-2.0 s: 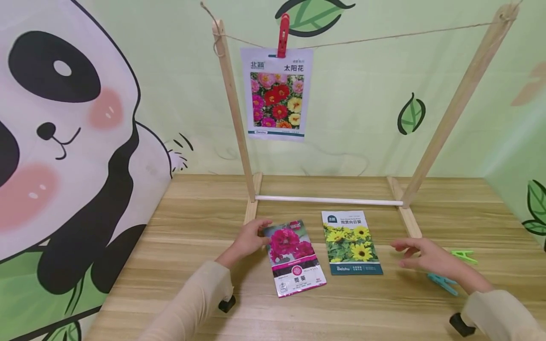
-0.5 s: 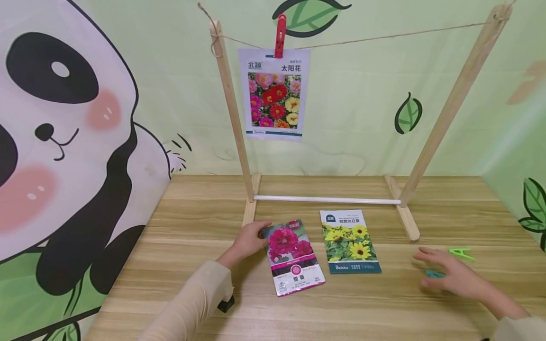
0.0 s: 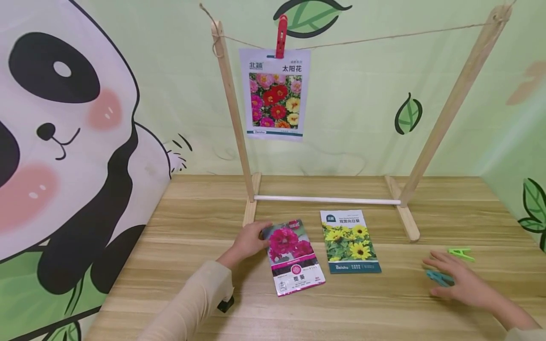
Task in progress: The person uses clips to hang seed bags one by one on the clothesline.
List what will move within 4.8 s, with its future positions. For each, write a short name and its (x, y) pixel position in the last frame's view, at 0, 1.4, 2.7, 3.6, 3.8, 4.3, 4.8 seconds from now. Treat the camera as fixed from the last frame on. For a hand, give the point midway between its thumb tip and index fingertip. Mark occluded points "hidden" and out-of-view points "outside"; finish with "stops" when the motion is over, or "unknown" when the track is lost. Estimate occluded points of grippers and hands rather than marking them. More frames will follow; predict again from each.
blue clothespin: (440, 278) (442, 279) (443, 282) (443, 280) (443, 280) (442, 274) (440, 267)
right hand: (409, 265) (425, 275) (430, 276) (431, 274) (430, 272) (428, 264) (427, 259)

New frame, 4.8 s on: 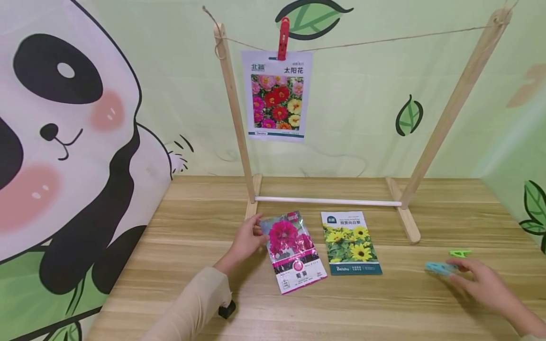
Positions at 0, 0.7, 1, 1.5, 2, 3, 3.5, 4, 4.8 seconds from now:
magenta flower seed packet: (293, 251) (293, 250) (293, 249) (294, 247) (296, 247) (298, 241) (297, 239) (297, 236) (296, 222)
blue clothespin: (441, 269) (437, 255) (433, 249) (428, 244) (425, 240) (421, 234) (419, 230) (418, 229) (415, 220)
left hand: (264, 221) (266, 222) (266, 220) (267, 219) (270, 217) (273, 212) (275, 209) (275, 207) (275, 200)
right hand: (428, 261) (424, 246) (420, 241) (416, 235) (413, 231) (409, 226) (406, 222) (404, 220) (401, 214)

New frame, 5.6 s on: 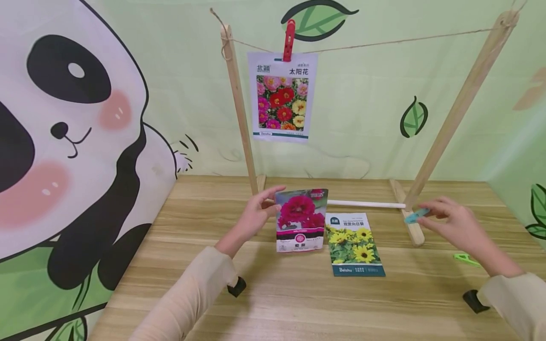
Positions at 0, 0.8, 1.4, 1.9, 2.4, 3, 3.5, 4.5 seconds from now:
magenta flower seed packet: (300, 221) (304, 219) (308, 217) (308, 215) (312, 211) (314, 207) (317, 203) (322, 196)
blue clothespin: (417, 216) (407, 209) (399, 203) (396, 199) (393, 193) (393, 186) (391, 179) (389, 167)
left hand: (279, 194) (280, 193) (282, 191) (284, 188) (287, 183) (290, 178) (292, 175) (296, 168)
right hand: (403, 210) (392, 203) (387, 196) (383, 193) (381, 187) (381, 181) (380, 177) (380, 163)

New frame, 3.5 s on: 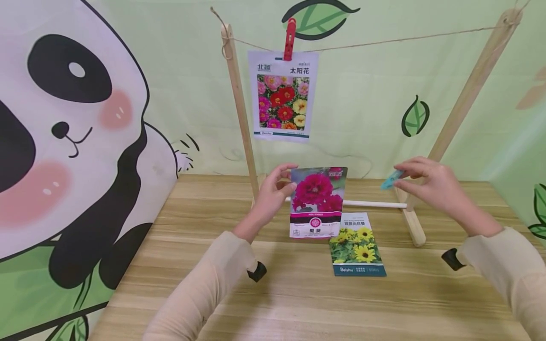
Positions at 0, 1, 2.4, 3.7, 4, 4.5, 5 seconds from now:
magenta flower seed packet: (317, 203) (323, 195) (325, 183) (328, 172) (327, 169) (330, 164) (331, 159)
blue clothespin: (392, 179) (391, 166) (391, 149) (385, 132) (383, 127) (380, 120) (379, 114)
left hand: (293, 174) (297, 168) (299, 155) (301, 144) (301, 141) (302, 135) (303, 131)
right hand: (382, 176) (382, 163) (381, 145) (374, 131) (372, 126) (370, 118) (370, 113)

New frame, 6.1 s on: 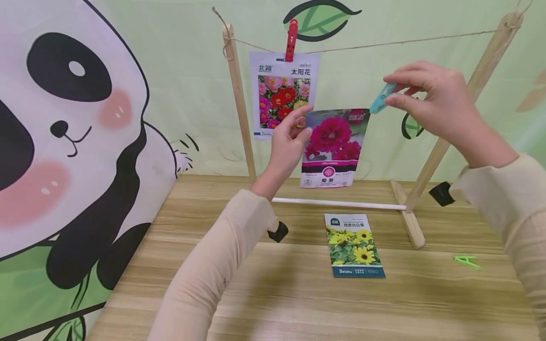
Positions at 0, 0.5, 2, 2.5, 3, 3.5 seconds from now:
magenta flower seed packet: (334, 149) (333, 144) (338, 128) (339, 126) (341, 121) (344, 117)
blue clothespin: (382, 98) (381, 92) (382, 77) (384, 72) (387, 63) (385, 61)
left hand: (305, 122) (305, 117) (308, 101) (310, 98) (312, 93) (314, 89)
right hand: (372, 97) (371, 93) (373, 76) (375, 70) (379, 62) (377, 58)

